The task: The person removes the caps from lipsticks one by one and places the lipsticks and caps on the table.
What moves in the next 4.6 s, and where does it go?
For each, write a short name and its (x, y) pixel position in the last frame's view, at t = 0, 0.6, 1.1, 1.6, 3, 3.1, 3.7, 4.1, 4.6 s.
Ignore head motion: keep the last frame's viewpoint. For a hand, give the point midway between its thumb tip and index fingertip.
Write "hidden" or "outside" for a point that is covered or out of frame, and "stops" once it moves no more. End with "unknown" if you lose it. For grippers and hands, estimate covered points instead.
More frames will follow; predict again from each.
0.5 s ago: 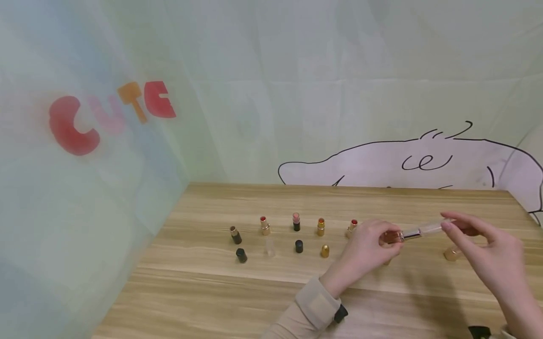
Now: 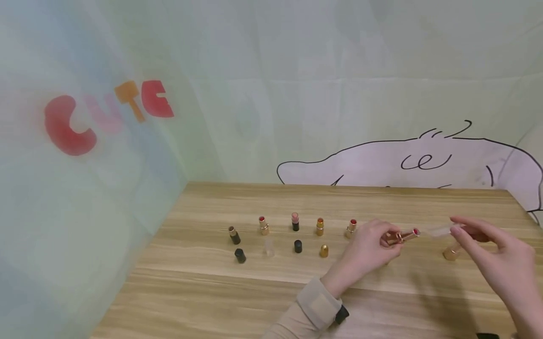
rose-gold lipstick with red tip: (403, 237) (418, 235) (425, 235) (423, 240) (419, 243) (419, 243) (420, 243) (422, 241) hidden
clear lipstick cap: (439, 232) (456, 241) (454, 251) (453, 258) (423, 269) stops
left hand: (390, 240) (407, 238) (417, 237) (409, 244) (401, 246) (402, 246) (402, 246) (405, 243) (420, 241)
right hand: (439, 221) (454, 227) (445, 244) (434, 256) (411, 260) (410, 261) (411, 262) (416, 262) (444, 247)

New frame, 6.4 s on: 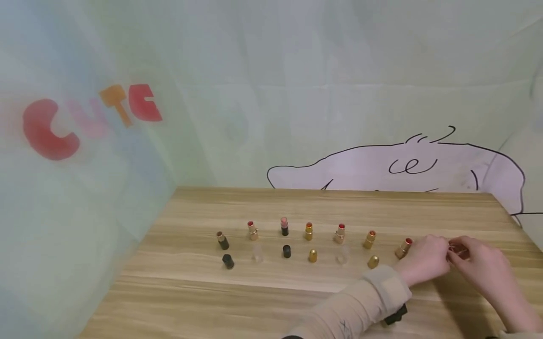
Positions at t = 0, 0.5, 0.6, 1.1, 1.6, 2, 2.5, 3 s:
gold and silver lipstick with red tip: (451, 250) (452, 249) (453, 248) (456, 251) (457, 249) (459, 253) (461, 255) (462, 258)
clear lipstick cap: (460, 250) (463, 250) (464, 247) (471, 250) (477, 249) (479, 251) (477, 253) (477, 256)
right hand: (435, 247) (438, 247) (442, 244) (457, 242) (470, 240) (473, 241) stops

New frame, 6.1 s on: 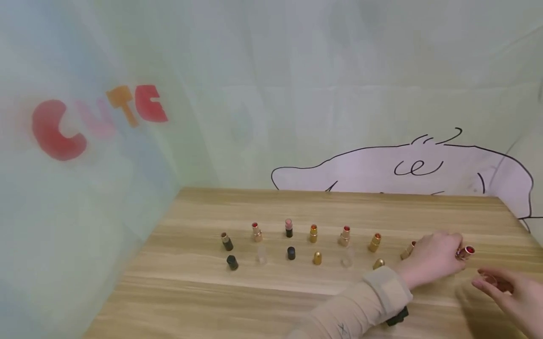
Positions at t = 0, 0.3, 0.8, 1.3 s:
clear lipstick cap: (479, 280) (478, 281) (465, 289) (461, 291)
left hand: (446, 259) (442, 259) (437, 265) (437, 267)

